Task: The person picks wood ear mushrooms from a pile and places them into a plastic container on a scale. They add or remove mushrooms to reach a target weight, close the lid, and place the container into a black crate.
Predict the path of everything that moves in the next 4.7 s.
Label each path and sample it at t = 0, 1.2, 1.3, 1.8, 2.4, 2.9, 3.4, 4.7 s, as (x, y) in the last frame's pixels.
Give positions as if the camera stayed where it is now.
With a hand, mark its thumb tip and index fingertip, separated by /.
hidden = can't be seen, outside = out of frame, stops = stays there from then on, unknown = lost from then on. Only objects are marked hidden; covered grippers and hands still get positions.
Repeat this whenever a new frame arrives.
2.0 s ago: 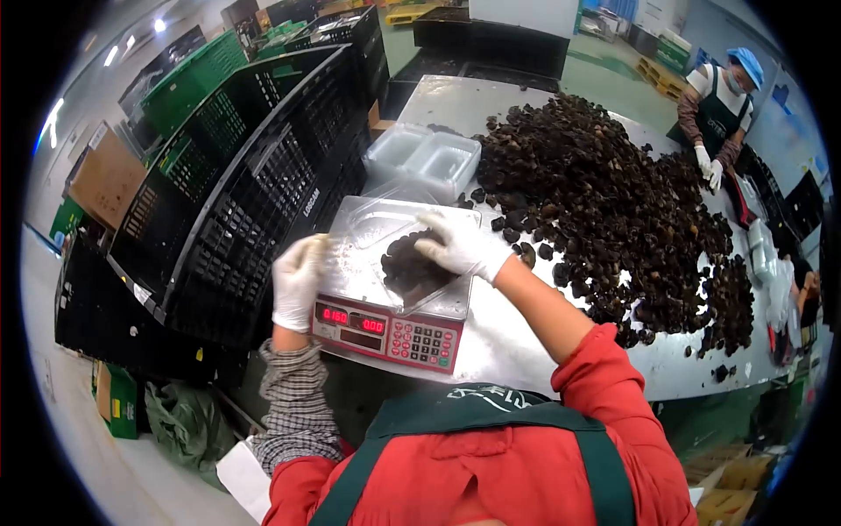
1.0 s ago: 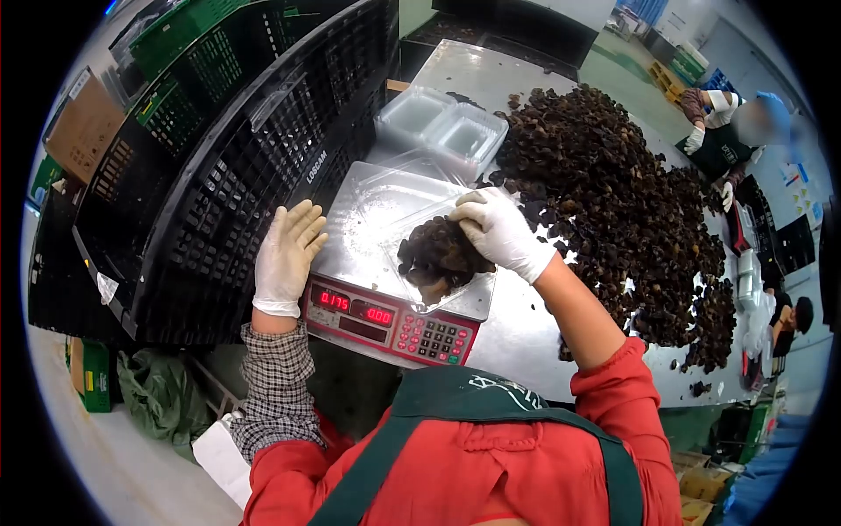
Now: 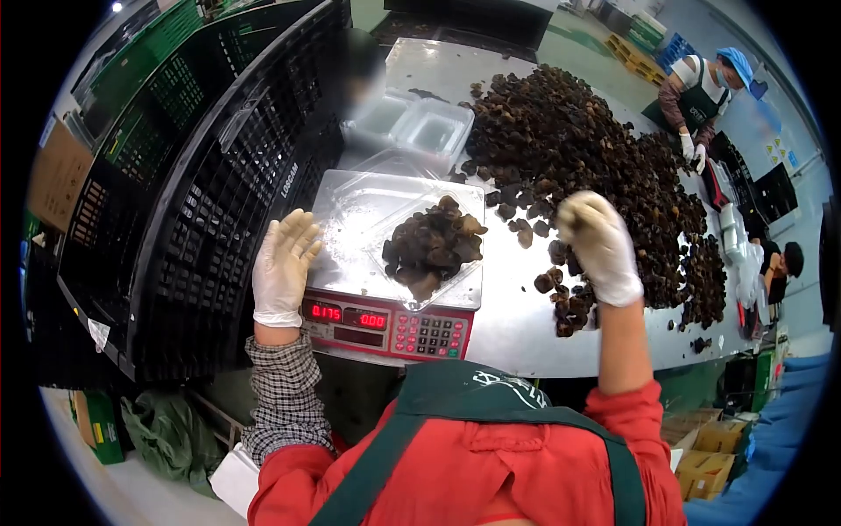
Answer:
left hand: (269, 222)/(301, 213) (278, 227)/(308, 220) (282, 226)/(310, 217) (301, 219)/(328, 212) unknown
right hand: (578, 204)/(570, 207) (482, 228)/(474, 208) (474, 229)/(465, 216) (452, 212)/(448, 208) (471, 231)/(463, 218) (466, 207)/(467, 204) (519, 241)/(517, 247) (456, 239)/(452, 217)

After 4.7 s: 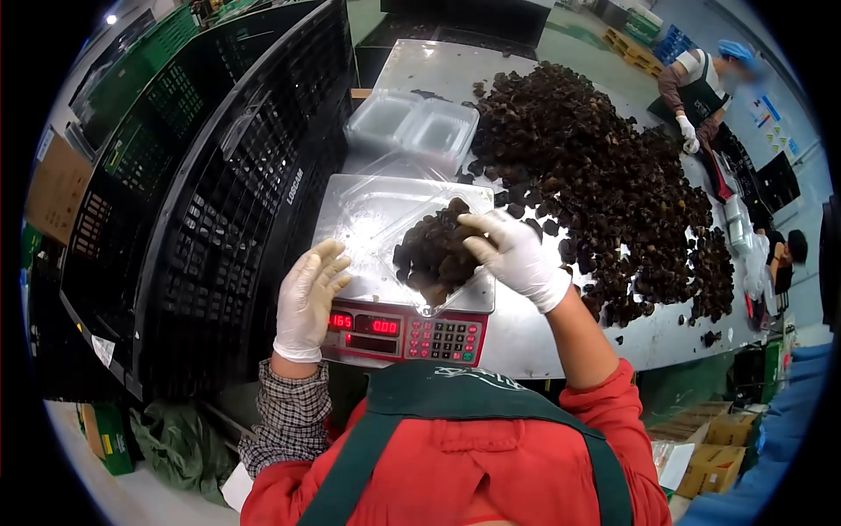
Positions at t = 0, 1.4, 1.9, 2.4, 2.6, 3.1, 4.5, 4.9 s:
clear plastic clamshell container: (418, 237) (433, 244) (446, 196) (74, 213) (139, 242) hidden hidden hidden
left hand: (310, 254)/(333, 241) (389, 288)/(385, 276) (367, 324)/(334, 278) unknown
right hand: (469, 242)/(465, 220) (494, 266)/(491, 259) (523, 271)/(527, 247) (529, 223)/(479, 232) (523, 239)/(469, 250) (521, 321)/(519, 328) (569, 303)/(570, 296) (611, 298)/(608, 294)

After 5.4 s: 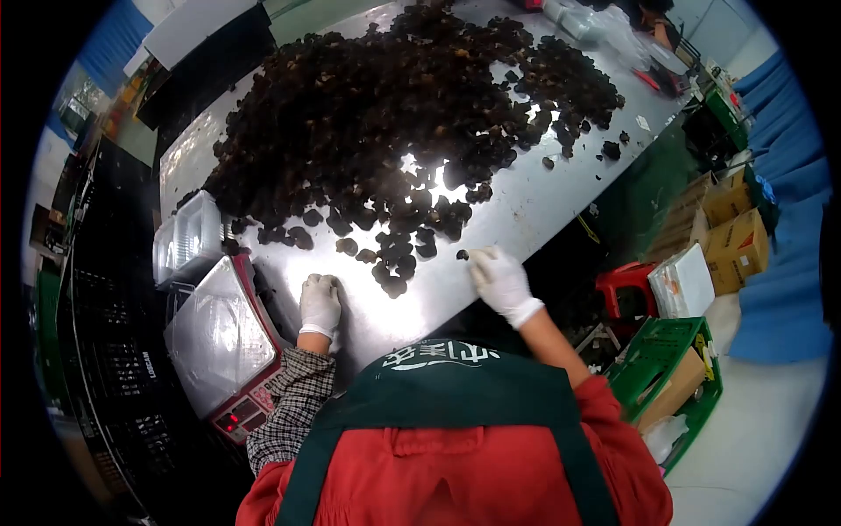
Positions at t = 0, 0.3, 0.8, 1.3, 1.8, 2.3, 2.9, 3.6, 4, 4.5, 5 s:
left hand: (334, 288)/(334, 281) (329, 282)/(329, 281) (415, 289)/(371, 245) (411, 292)/(352, 256) (405, 291)/(348, 259) (405, 293)/(341, 261) (406, 292)/(341, 262) (394, 279)/(336, 231) (413, 308)/(366, 259) (406, 303)/(352, 262) (406, 301)/(352, 262)
right hand: (480, 270)/(474, 256) (519, 250)/(517, 247) (443, 232)/(430, 202) (400, 154)/(380, 137) (395, 264)/(369, 267) (328, 233)/(331, 218) (345, 243)/(343, 226) (384, 241)/(373, 221) (399, 238)/(393, 231) (384, 203)/(379, 200) (539, 195)/(538, 191)

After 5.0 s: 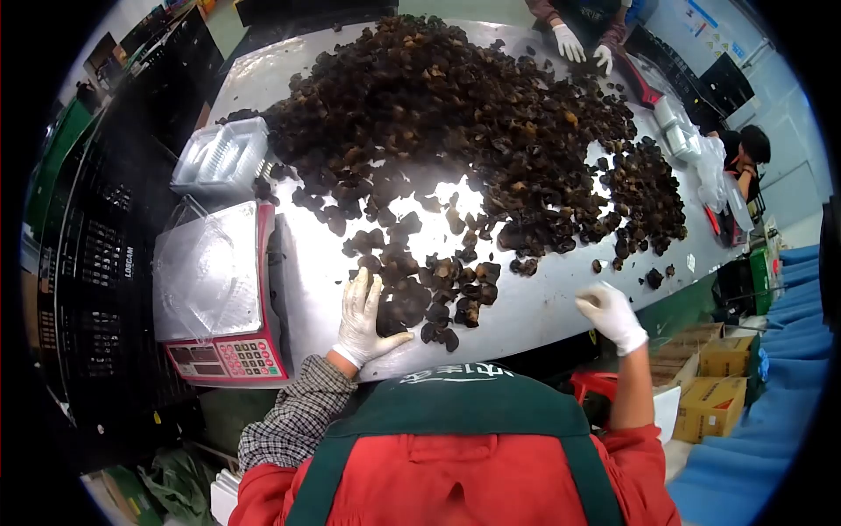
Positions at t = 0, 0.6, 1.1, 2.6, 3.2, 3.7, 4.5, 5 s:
left hand: (410, 337)/(380, 279) (403, 330)/(369, 278) (409, 336)/(378, 281) (407, 332)/(379, 278) (411, 343)/(381, 288) (404, 354)/(369, 296) (406, 357)/(405, 281) (412, 357)/(420, 285)
right hand: (580, 302)/(581, 297) (439, 229)/(433, 225) (530, 283)/(520, 269) (587, 285)/(586, 278) (411, 303)/(395, 277) (460, 282)/(444, 269) (478, 286)/(489, 256) (470, 305)/(488, 264)

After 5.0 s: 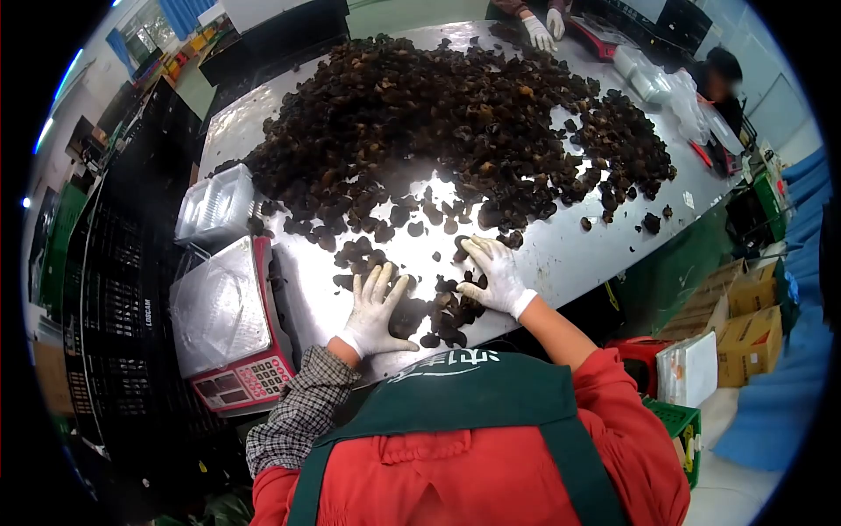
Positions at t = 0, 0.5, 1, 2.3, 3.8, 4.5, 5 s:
handful of wood ear mushrooms: (409, 316) (408, 321) (409, 325) (231, 311) (219, 310) stops
handful of wood ear mushrooms: (453, 310) (452, 313) (439, 327) (337, 278) hidden hidden hidden
left hand: (414, 348)/(405, 277) (413, 355)/(405, 293) (412, 345)/(412, 300) (222, 301)/(232, 279) (409, 291)/(406, 286) (399, 340)/(401, 330) (373, 320)/(376, 314)
right hand: (460, 287)/(467, 243) (453, 332)/(455, 277) (442, 343)/(428, 311) (339, 244)/(325, 248) (436, 320)/(439, 303) (420, 301)/(420, 292) (448, 260)/(440, 261)

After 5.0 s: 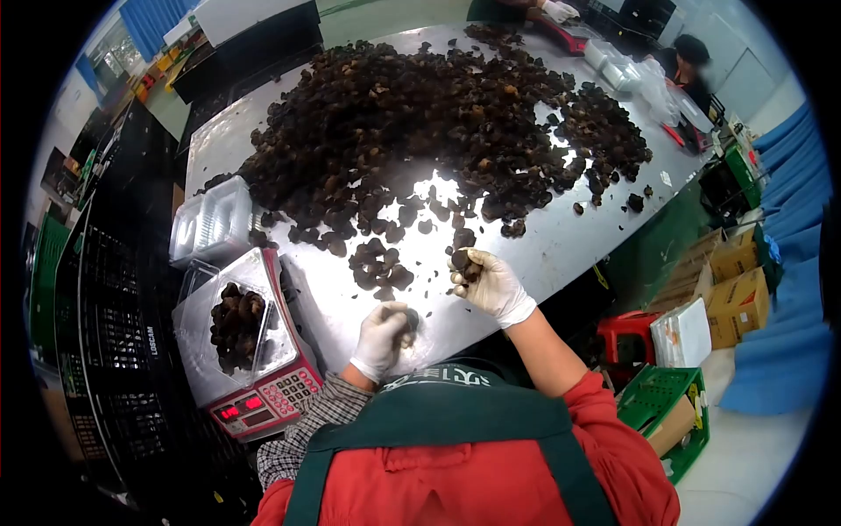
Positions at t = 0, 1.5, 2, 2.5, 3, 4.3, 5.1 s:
clear plastic clamshell container: (236, 323) (236, 323) (236, 323) (236, 323) (236, 323) (237, 323) (167, 375)
handful of wood ear mushrooms: (238, 327) (246, 318) (237, 330) (237, 330) (237, 330) (229, 327) (157, 402)
left hand: (403, 316)/(405, 310) (247, 341)/(233, 315) (150, 386)/(148, 375) (187, 402)/(179, 392) (180, 383)/(180, 372) (222, 380)/(217, 369) (165, 460)/(147, 452)
right hand: (472, 250)/(464, 252) (431, 306)/(416, 304) (403, 321)/(399, 320) (345, 332)/(344, 329) (315, 329)/(314, 324) (268, 328)/(271, 325) (209, 400)/(203, 387)

